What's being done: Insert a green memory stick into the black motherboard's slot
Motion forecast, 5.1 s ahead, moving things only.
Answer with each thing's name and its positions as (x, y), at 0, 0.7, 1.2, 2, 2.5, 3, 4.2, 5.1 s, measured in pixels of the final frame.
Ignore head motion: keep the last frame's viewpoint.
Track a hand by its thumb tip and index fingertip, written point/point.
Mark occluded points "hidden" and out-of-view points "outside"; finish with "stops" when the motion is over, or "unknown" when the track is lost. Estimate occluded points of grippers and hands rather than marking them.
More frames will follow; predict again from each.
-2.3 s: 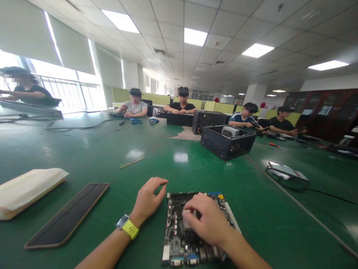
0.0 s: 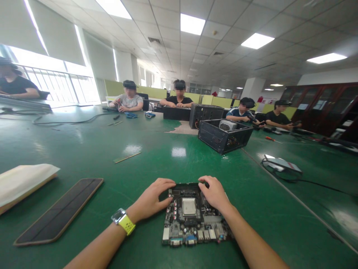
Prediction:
black motherboard: (196, 214) (202, 210) (225, 181) (198, 217) (198, 217) (205, 211) (195, 221) (195, 220)
left hand: (171, 198)/(179, 187) (169, 189)/(173, 186) (169, 190)/(174, 184) (174, 201)/(179, 193) (174, 200)/(178, 192) (170, 191)/(173, 187) (171, 196)/(172, 196) (173, 196)/(175, 195)
right hand: (201, 184)/(198, 182) (155, 251)/(169, 234) (206, 193)/(206, 195) (200, 185)/(198, 181) (199, 184)/(197, 182) (166, 243)/(170, 240) (198, 186)/(194, 184) (197, 187)/(194, 190)

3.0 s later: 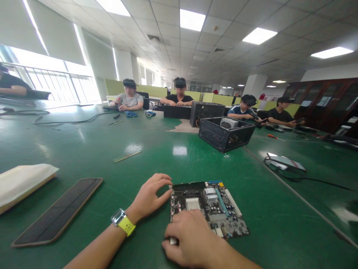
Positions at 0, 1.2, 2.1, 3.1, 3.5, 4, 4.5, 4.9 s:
black motherboard: (206, 210) (196, 221) (196, 219) (234, 174) (204, 203) (192, 216) (194, 211) (193, 211)
left hand: (170, 190)/(173, 186) (171, 195)/(172, 195) (173, 196)/(176, 194) (169, 187)/(171, 187) (170, 190)/(174, 188) (172, 196)/(176, 191) (171, 194)/(174, 188) (171, 193)/(175, 184)
right hand: (166, 243)/(170, 240) (198, 185)/(195, 183) (198, 186)/(195, 189) (215, 182)/(214, 182) (174, 215)/(174, 213) (197, 187)/(193, 184) stops

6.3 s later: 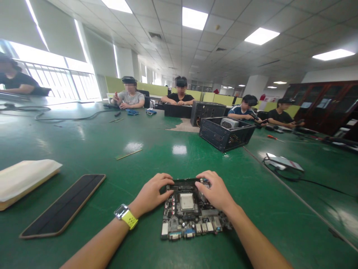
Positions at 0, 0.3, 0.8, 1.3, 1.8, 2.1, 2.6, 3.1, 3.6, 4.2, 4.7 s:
black motherboard: (195, 208) (198, 207) (199, 205) (224, 171) (198, 211) (198, 211) (198, 211) (198, 210) (202, 209) (203, 207) (235, 175)
left hand: (171, 191)/(175, 186) (171, 189)/(175, 185) (170, 186)/(172, 183) (170, 186)/(173, 183) (172, 191)/(176, 186) (172, 194)/(180, 184) (172, 198)/(180, 182) (172, 199)/(180, 184) (172, 200)/(179, 185) (174, 195)/(177, 181) (173, 192)/(176, 179)
right hand: (197, 184)/(195, 181) (173, 226)/(171, 214) (161, 240)/(163, 232) (214, 184)/(213, 185) (187, 206)/(181, 200) (201, 183)/(199, 186) (198, 186)/(195, 186) (198, 186)/(196, 188) (164, 233)/(173, 219) (163, 242)/(171, 233) (214, 179)/(213, 180)

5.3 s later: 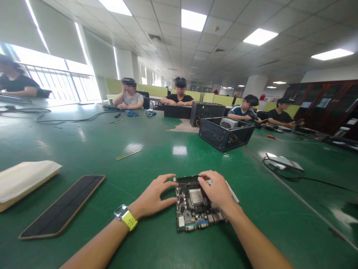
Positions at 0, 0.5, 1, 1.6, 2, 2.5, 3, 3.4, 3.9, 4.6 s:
black motherboard: (204, 202) (203, 201) (203, 202) (203, 202) (208, 201) (217, 175) (212, 192) (203, 208) stops
right hand: (199, 179)/(197, 179) (199, 178)/(196, 178) (200, 176)/(197, 180) (202, 174)/(199, 178) (181, 214)/(184, 210) (206, 192)/(204, 194) (190, 214)/(189, 216) (205, 178)/(203, 177) (205, 179)/(203, 184) (204, 179)/(203, 184)

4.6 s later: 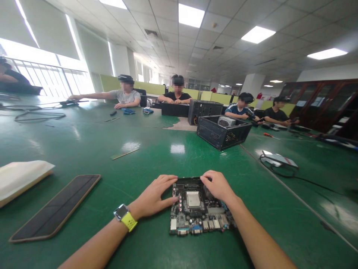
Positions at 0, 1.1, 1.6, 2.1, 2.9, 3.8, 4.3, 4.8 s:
black motherboard: (201, 205) (206, 203) (227, 173) (196, 209) stops
left hand: (178, 199)/(181, 180) (174, 193)/(178, 180) stops
right hand: (202, 177)/(201, 182) (165, 242)/(170, 226) (209, 182)/(207, 184) (183, 209)/(176, 205) (196, 181)/(193, 184) (195, 183)/(194, 187) stops

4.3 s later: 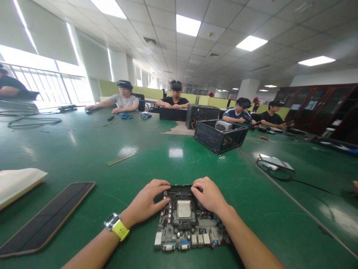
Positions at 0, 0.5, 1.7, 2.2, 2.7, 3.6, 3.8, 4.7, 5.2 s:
black motherboard: (192, 217) (192, 216) (192, 216) (192, 216) (192, 217) (192, 216) (192, 216) (207, 200) (227, 178)
left hand: (169, 199)/(174, 189) (168, 199)/(174, 189) (168, 198)/(174, 189) (168, 199)/(174, 189) (169, 198)/(175, 189) (169, 198)/(174, 189) (169, 199)/(175, 190) (165, 191)/(169, 185) (166, 192)/(170, 187)
right hand: (193, 187)/(191, 193) (192, 188)/(191, 192) (191, 188)/(190, 189) (191, 188)/(190, 189) (191, 189)/(190, 190) (187, 192)/(186, 192) (180, 200)/(179, 200) (175, 215)/(177, 213) (208, 185)/(207, 188)

